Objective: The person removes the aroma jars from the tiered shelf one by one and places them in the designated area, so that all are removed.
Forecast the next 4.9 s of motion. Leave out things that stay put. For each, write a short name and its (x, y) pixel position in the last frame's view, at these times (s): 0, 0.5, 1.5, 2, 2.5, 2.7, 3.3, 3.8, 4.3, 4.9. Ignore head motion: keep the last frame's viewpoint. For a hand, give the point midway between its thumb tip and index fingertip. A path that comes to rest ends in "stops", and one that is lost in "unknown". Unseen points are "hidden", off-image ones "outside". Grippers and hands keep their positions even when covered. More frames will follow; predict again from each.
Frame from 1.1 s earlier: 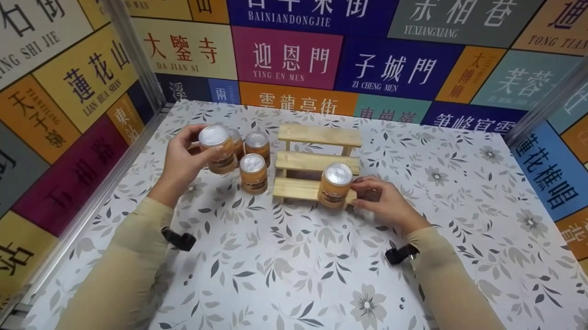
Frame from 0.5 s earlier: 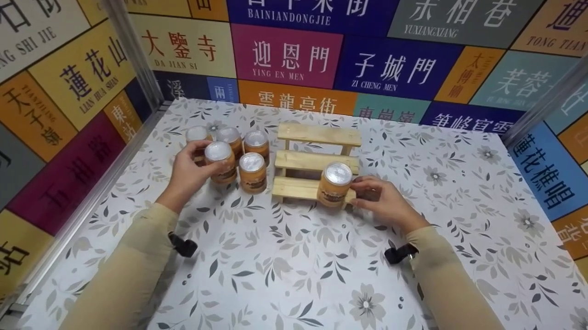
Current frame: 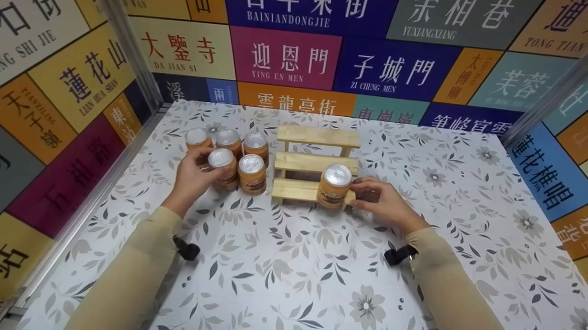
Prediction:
orange aroma jar with silver lid: (334, 185) (334, 185) (334, 185) (334, 185) (334, 185) (335, 186) (334, 186) (334, 186) (332, 188) (323, 187)
left hand: (229, 155) (228, 156) (271, 150) (310, 170) (326, 175) (331, 174) (339, 174) (341, 173) (339, 175) (329, 173)

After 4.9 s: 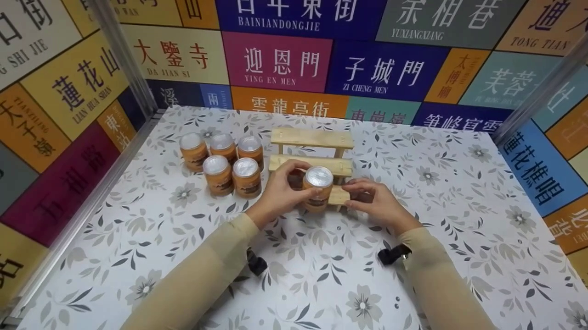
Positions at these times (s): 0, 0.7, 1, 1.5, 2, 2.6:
orange aroma jar with silver lid: (317, 189) (289, 174) (269, 165) (232, 151) (201, 145) (179, 155)
left hand: (322, 174) (290, 161) (270, 152) (232, 139) (200, 131) (176, 140)

